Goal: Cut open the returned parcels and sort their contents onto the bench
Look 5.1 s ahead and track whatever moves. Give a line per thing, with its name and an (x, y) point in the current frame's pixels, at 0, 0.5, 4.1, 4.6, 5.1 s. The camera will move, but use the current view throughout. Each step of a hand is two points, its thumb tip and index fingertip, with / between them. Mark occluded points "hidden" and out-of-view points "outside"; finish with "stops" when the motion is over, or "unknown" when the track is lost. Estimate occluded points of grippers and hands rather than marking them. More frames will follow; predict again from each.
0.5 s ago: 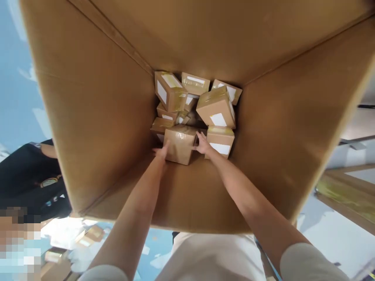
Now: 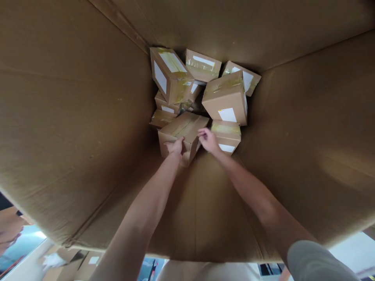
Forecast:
medium taped parcel with white labels: (226, 99) (226, 99) (225, 96) (216, 106) (221, 98)
right hand: (196, 135)/(196, 130) (199, 116)/(206, 112) (234, 102)/(251, 86) (222, 108)/(224, 98) (253, 106)/(254, 107)

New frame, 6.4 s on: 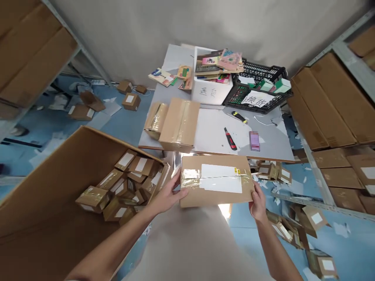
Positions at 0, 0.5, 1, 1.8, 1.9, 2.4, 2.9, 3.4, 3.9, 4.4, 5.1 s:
medium taped parcel with white labels: (216, 180) (226, 137) (225, 130) (228, 122) (227, 122) (221, 127) (222, 126) (222, 126) (226, 124) (224, 123) (224, 122)
left hand: (187, 191)/(185, 168) (209, 138)/(205, 130) (209, 129)/(207, 126) (214, 123)/(210, 121) (215, 127)/(210, 123) (205, 121)/(204, 123) (212, 134)/(202, 128) (211, 136)/(204, 132) (211, 117)/(208, 121) unknown
right hand: (251, 191)/(247, 179) (247, 147)/(244, 142) (244, 137)/(242, 133) (246, 134)/(244, 129) (243, 136)/(242, 131) (241, 127)/(236, 128) unknown

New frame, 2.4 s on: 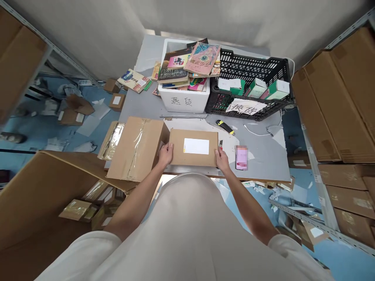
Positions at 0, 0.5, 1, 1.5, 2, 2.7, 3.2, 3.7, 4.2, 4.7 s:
medium taped parcel with white labels: (194, 148) (196, 146) (196, 145) (197, 147) (198, 143) (197, 142) (196, 148) (196, 148) (196, 145) (198, 138)
left hand: (172, 143)/(174, 142) (179, 159)/(172, 148) (180, 161)/(175, 153) (174, 141)/(175, 143) unknown

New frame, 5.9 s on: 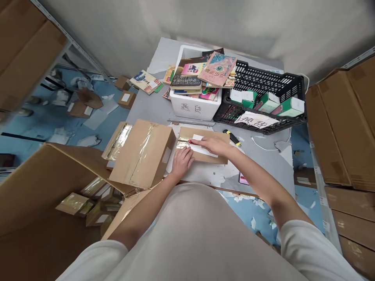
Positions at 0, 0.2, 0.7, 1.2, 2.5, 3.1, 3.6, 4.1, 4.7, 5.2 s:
red and black utility knife: (198, 147) (194, 142) (194, 141) (194, 143) (241, 159) (243, 170) (238, 179) (238, 180) (226, 159) (215, 187)
left hand: (193, 158)/(194, 152) (193, 158)/(194, 152) (193, 159)/(194, 152) (193, 159)/(193, 152) (198, 164)/(193, 135) (197, 163)/(193, 135) (199, 162)/(193, 135) (192, 135)/(190, 126) (189, 165)/(184, 165) (201, 132)/(199, 120)

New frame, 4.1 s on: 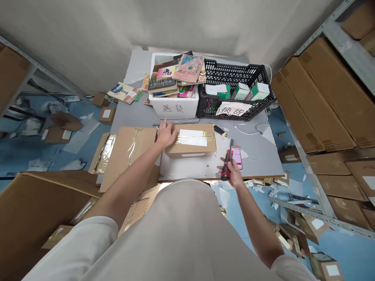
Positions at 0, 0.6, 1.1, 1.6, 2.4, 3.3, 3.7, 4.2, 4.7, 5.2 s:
medium taped parcel with white labels: (191, 140) (191, 142) (192, 143) (197, 141) hidden (196, 145) (194, 144) (195, 144) (195, 145) (196, 153)
red and black utility knife: (227, 163) (212, 146) (208, 175) (228, 144) (231, 156) (231, 156) (235, 159) (233, 165) (225, 157) (225, 141)
left hand: (178, 131)/(174, 124) (180, 160)/(175, 161) (185, 128)/(182, 117) (178, 150)/(171, 145) unknown
right hand: (229, 161)/(228, 158) (212, 145)/(210, 143) (211, 170)/(209, 169) (226, 146)/(227, 144) (230, 155)/(230, 147) (230, 156)/(229, 146) (233, 160)/(227, 150) (235, 171)/(231, 159) (219, 162)/(224, 157) (218, 143)/(223, 145)

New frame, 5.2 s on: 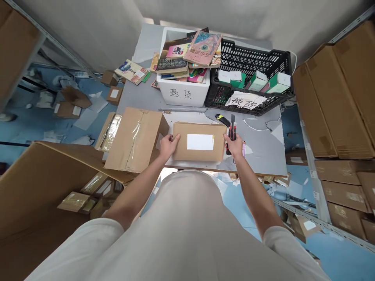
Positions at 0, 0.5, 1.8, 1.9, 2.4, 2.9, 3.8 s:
red and black utility knife: (231, 134) (228, 135) (230, 130) (230, 129) (189, 137) (191, 137) (255, 148)
left hand: (179, 136)/(175, 140) (180, 139)/(178, 137) (195, 152)/(190, 140) (197, 157)/(196, 147) stops
right hand: (224, 135)/(228, 138) (221, 139)/(224, 139) (225, 134)/(230, 137) (225, 135)/(230, 135) (198, 142)/(185, 137) (197, 141)/(185, 137) (258, 154)/(249, 143)

